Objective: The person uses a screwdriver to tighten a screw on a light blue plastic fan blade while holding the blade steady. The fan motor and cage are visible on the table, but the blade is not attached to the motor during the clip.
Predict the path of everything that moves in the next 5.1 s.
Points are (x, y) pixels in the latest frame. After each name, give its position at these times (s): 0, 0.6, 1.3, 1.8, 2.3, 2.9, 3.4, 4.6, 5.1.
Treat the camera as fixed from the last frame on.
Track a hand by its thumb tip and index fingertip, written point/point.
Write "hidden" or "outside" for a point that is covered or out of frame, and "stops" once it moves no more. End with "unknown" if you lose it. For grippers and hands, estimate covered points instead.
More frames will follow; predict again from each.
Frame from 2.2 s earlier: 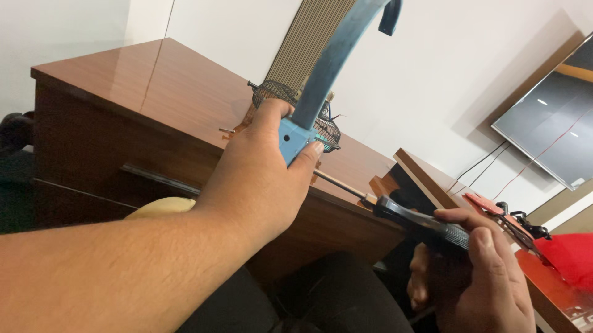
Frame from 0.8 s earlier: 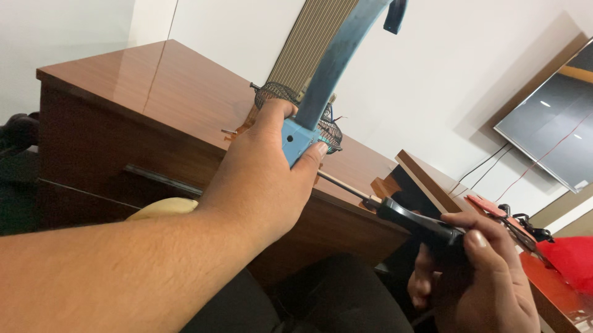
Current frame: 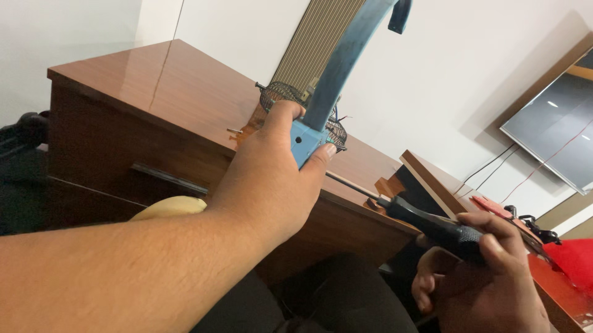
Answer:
left hand: (323, 153)/(294, 124) (322, 149)/(295, 120) (316, 148)/(294, 127) (322, 145)/(297, 122) (319, 148)/(294, 123) (319, 156)/(296, 129) (325, 148)/(298, 121) (327, 147)/(297, 120) (314, 162)/(289, 138)
right hand: (481, 228)/(461, 209) (466, 244)/(466, 217) (480, 228)/(451, 212) (464, 239)/(455, 217) (456, 244)/(460, 216) (469, 253)/(480, 210) (470, 235)/(452, 217) (453, 255)/(469, 212) (450, 259)/(483, 217)

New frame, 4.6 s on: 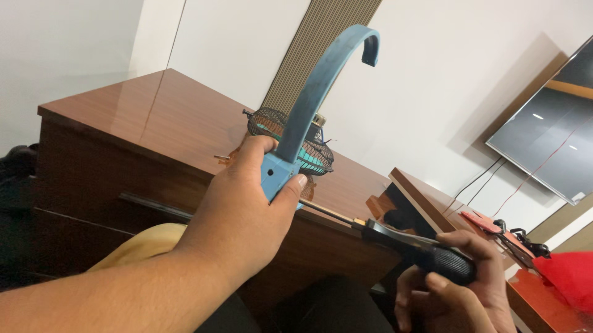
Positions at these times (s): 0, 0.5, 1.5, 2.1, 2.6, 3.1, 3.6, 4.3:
left hand: (305, 176)/(278, 150) (294, 190)/(273, 166) (300, 184)/(277, 160) (300, 183)/(280, 163) (299, 187)/(280, 165) (298, 180)/(277, 158) (299, 179)/(280, 154) (297, 184)/(277, 158)
right hand: (435, 276)/(448, 232) (431, 280)/(461, 237) (456, 261)/(453, 240) (450, 269)/(461, 242) (461, 261)/(448, 241) (453, 255)/(444, 238) (460, 260)/(441, 245) (454, 279)/(462, 238)

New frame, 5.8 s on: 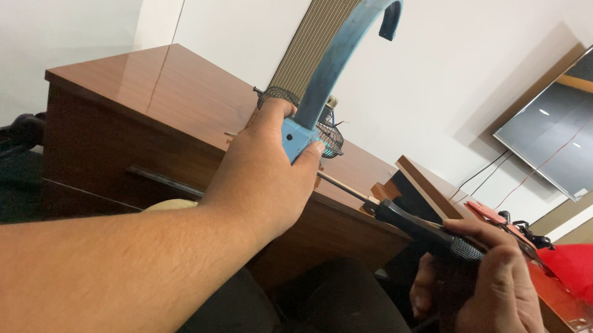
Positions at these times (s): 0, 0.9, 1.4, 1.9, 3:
left hand: (314, 149)/(289, 124) (318, 148)/(294, 126) (315, 158)/(295, 137) (320, 156)/(297, 131) (319, 148)/(297, 125)
right hand: (499, 248)/(456, 228) (460, 257)/(473, 218) (462, 259)/(468, 226) (474, 251)/(476, 227) (483, 242)/(449, 229)

